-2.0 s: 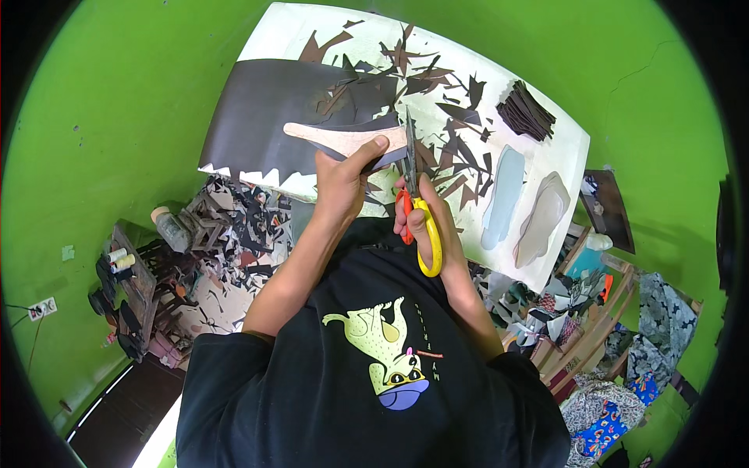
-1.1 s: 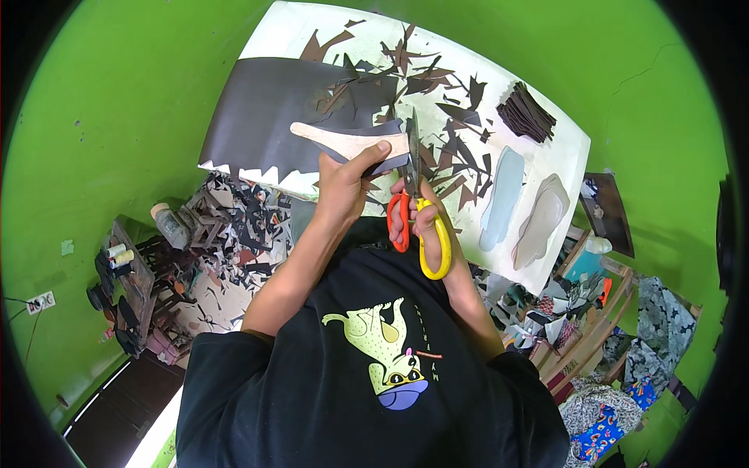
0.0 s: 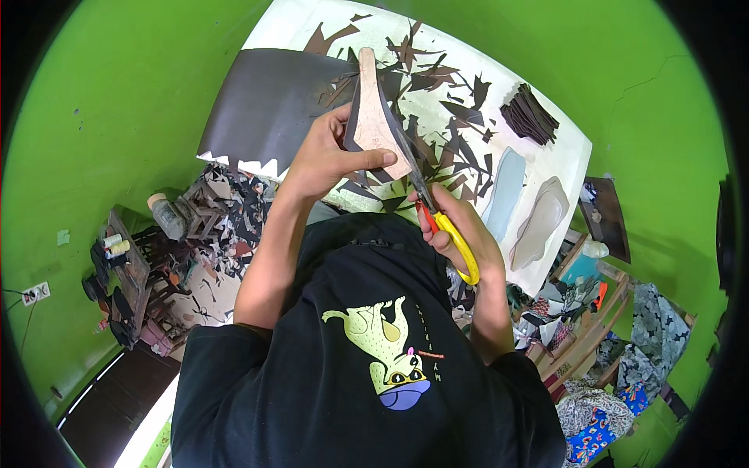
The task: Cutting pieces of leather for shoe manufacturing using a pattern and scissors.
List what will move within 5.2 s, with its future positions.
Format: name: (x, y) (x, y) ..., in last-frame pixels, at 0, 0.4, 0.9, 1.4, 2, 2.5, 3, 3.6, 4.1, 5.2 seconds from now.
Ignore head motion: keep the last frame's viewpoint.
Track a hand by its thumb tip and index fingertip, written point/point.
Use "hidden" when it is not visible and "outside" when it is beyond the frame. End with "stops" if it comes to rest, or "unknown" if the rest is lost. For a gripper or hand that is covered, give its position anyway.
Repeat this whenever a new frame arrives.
scissors with yellow and orange handles: (428, 202) (426, 202) (420, 205) (421, 206) (418, 215) (413, 209) (414, 203) (414, 203) (409, 199) (396, 211)
beige curved pattern template: (374, 124) (378, 129) (368, 128) (374, 136) (381, 145) (383, 142) (381, 137) (379, 140) (369, 144) (371, 141)
dark curved leather piece: (353, 129) (357, 130) (348, 131) (356, 134) (363, 144) (365, 142) (393, 119) (359, 143) (384, 121) (382, 140)
left hand: (392, 157)/(388, 123) (391, 163)/(390, 126) (381, 163)/(379, 130) (391, 174)/(392, 135) (394, 187)/(399, 155) (394, 183)/(398, 153) (400, 170)/(398, 134) (396, 177)/(375, 103) (387, 183)/(365, 83) (354, 131)/(349, 80)
right hand: (423, 228)/(418, 206) (413, 235)/(414, 206) (419, 230)/(413, 213) (404, 236)/(411, 213) (396, 235)/(404, 209) (404, 223)/(403, 209) (394, 215)/(408, 204) (393, 217)/(415, 212) (392, 221)/(416, 216) (388, 229)/(383, 209)

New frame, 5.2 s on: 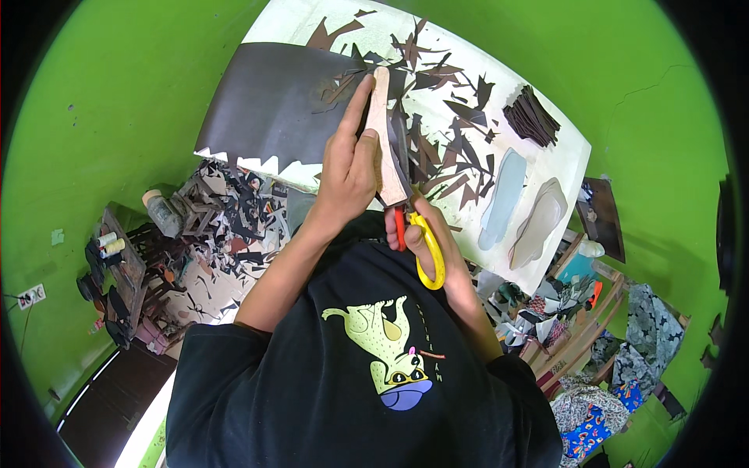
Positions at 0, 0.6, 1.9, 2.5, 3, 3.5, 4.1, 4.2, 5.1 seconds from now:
scissors with yellow and orange handles: (407, 214) (474, 180) (475, 183) (470, 183) (473, 183) (478, 183) (478, 184) (473, 187) (417, 204)
dark curved leather piece: (396, 143) (388, 136) (389, 147) (389, 143) (394, 144) (400, 143) (406, 142) (401, 142) (382, 174)
left hand: (367, 132)/(363, 80) (360, 128)/(339, 79) (358, 105)/(346, 77) (355, 108)/(348, 77) (365, 109)/(355, 77) (374, 108)/(361, 79) (388, 128)/(390, 124) (385, 125)/(387, 119) (399, 130)/(389, 111)
right hand: (402, 234)/(393, 211) (410, 187)/(445, 158) (417, 188)/(443, 166) (414, 187)/(438, 167) (420, 187)/(438, 170) (424, 185)/(441, 171) (426, 184)/(445, 171) (426, 191)/(446, 172) (409, 218)/(406, 208)

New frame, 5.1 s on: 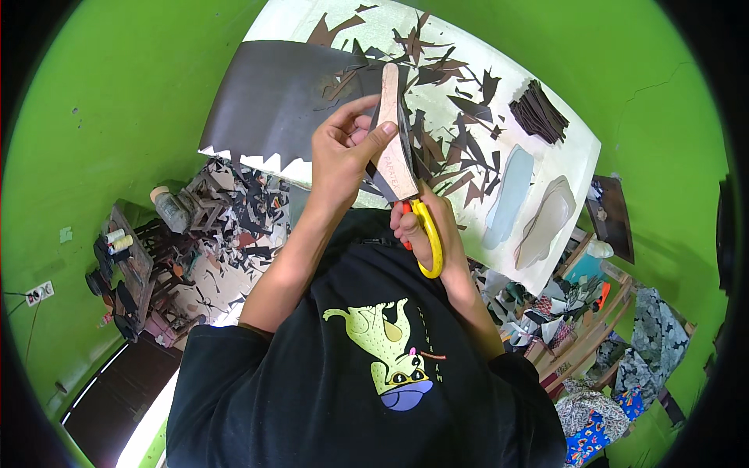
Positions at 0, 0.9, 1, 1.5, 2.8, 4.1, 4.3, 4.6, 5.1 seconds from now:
scissors with yellow and orange handles: (412, 204) (408, 200) (409, 201) (424, 179) (476, 110) (409, 196) (410, 195) (411, 193) (415, 189)
beige curved pattern template: (392, 143) (392, 146) (395, 148) (399, 159) (413, 144) (375, 105) (383, 110) (379, 108) (388, 111)
dark curved leather piece: (377, 173) (375, 179) (376, 180) (379, 192) (428, 155) (393, 96) (399, 95) (396, 96) (403, 99)
left hand: (393, 128)/(384, 108) (386, 129)/(391, 134) (391, 131)/(397, 137) (396, 137)/(401, 141) (409, 186)/(412, 158) (382, 135)/(376, 126) (389, 140)/(384, 133) (389, 139)/(387, 133) (393, 138)/(391, 132)
right hand: (401, 220)/(403, 207) (387, 207)/(399, 201) (388, 209)/(398, 201) (411, 186)/(407, 180) (430, 123)/(448, 103) (389, 219)/(400, 204) (385, 221)/(400, 200) (385, 215)/(403, 198) (388, 218)/(406, 192)

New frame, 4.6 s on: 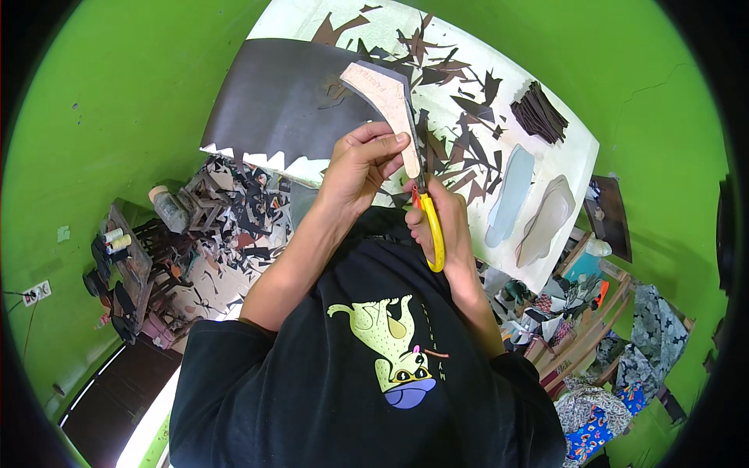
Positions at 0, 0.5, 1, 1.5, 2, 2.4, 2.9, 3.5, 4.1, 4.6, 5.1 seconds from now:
scissors with yellow and orange handles: (423, 190) (426, 186) (477, 163) (470, 171) (464, 170) (467, 175) (480, 172) (432, 198) (427, 199) (427, 193) (431, 187)
beige curved pattern template: (392, 105) (401, 109) (398, 103) (395, 113) (397, 111) (392, 118) (407, 109) (398, 95) (409, 98) (412, 103) (423, 108)
dark curved leather piece: (408, 94) (416, 97) (416, 101) (411, 102) (416, 104) (413, 109) (427, 101) (418, 79) (426, 80) (427, 91) (442, 97)
left hand: (401, 136)/(399, 130) (406, 135)/(403, 129) (409, 138)/(399, 128) (372, 101)/(388, 110) (373, 100)/(389, 108) (362, 100)/(370, 84) (406, 133)/(404, 120) (410, 137)/(406, 118) (412, 140)/(408, 126) (412, 143)/(407, 127) (422, 148)/(419, 134)
right hand: (398, 211)/(412, 194) (402, 213)/(416, 189) (419, 169)/(445, 146) (415, 179)/(437, 157) (409, 184)/(431, 156) (412, 193)/(431, 161) (418, 185)/(444, 155) (395, 245)/(417, 188) (400, 235)/(410, 197) (410, 215)/(413, 198) (433, 205)/(412, 184)

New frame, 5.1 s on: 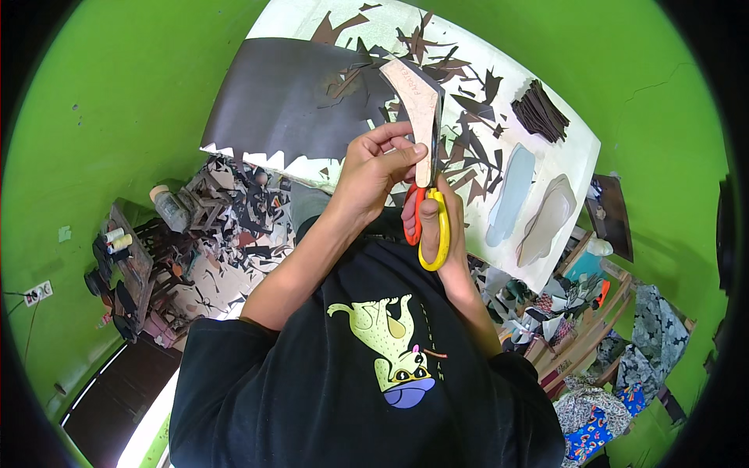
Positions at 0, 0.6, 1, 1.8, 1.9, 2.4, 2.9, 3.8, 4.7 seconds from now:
scissors with yellow and orange handles: (429, 187) (506, 151) (498, 160) (411, 209) (404, 207) (392, 194) (391, 185) (394, 176) (423, 180)
beige curved pattern template: (421, 108) (443, 139) (436, 149) (364, 91) (360, 90) (356, 94) (367, 103) (373, 104) (389, 123)
dark curved leather piece: (440, 96) (467, 134) (459, 143) (383, 80) (379, 76) (373, 78) (382, 86) (377, 79) (402, 88)
left hand: (420, 148)/(417, 133) (429, 179)/(431, 161) (424, 127)/(428, 138) (340, 68)/(364, 68) (334, 66)/(358, 67) (329, 69)/(352, 78) (340, 84)/(364, 83) (355, 87)/(369, 91) (378, 90)/(397, 97)
right hand: (430, 206)/(411, 184) (455, 152)/(478, 131) (441, 163)/(467, 141) (390, 269)/(396, 204) (381, 268)/(391, 207) (358, 245)/(388, 205) (364, 210)/(379, 182) (381, 190)/(382, 182) (414, 220)/(407, 178)

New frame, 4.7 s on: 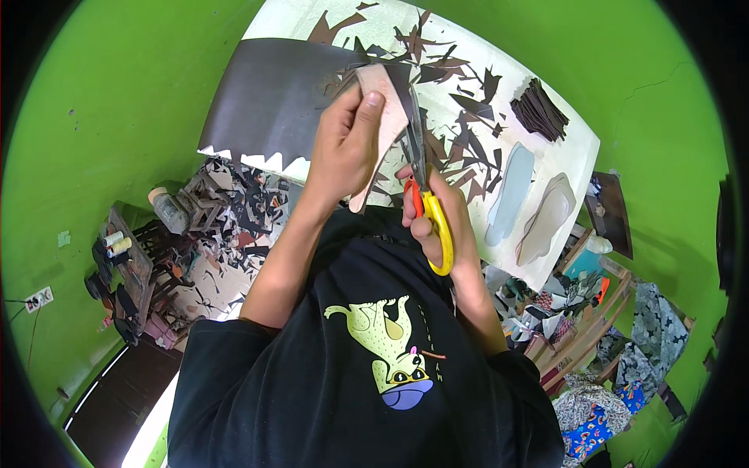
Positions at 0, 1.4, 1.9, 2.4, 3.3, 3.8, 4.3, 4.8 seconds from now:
scissors with yellow and orange handles: (423, 184) (427, 198) (428, 197) (442, 177) (403, 145) stops
beige curved pattern template: (387, 126) (405, 153) (406, 165) (407, 174) (338, 99) (365, 93) (356, 94) (356, 94)
dark curved leather piece: (400, 91) (425, 123) (393, 182) (396, 201) (359, 102) (290, 48) (326, 51) (363, 43)
left hand: (375, 94)/(395, 99) (403, 125)/(420, 129) (405, 136)/(421, 145) (403, 142)/(422, 143) (318, 95)/(327, 96) (272, 52)/(283, 59) (313, 54)/(321, 60) (364, 56)/(369, 59)
right hand: (414, 226)/(405, 181) (420, 233)/(414, 200) (435, 238)/(419, 215) (412, 195)/(429, 189) (385, 129)/(389, 124) (382, 121)/(387, 118) (362, 72)/(366, 69) (381, 120)/(379, 127)

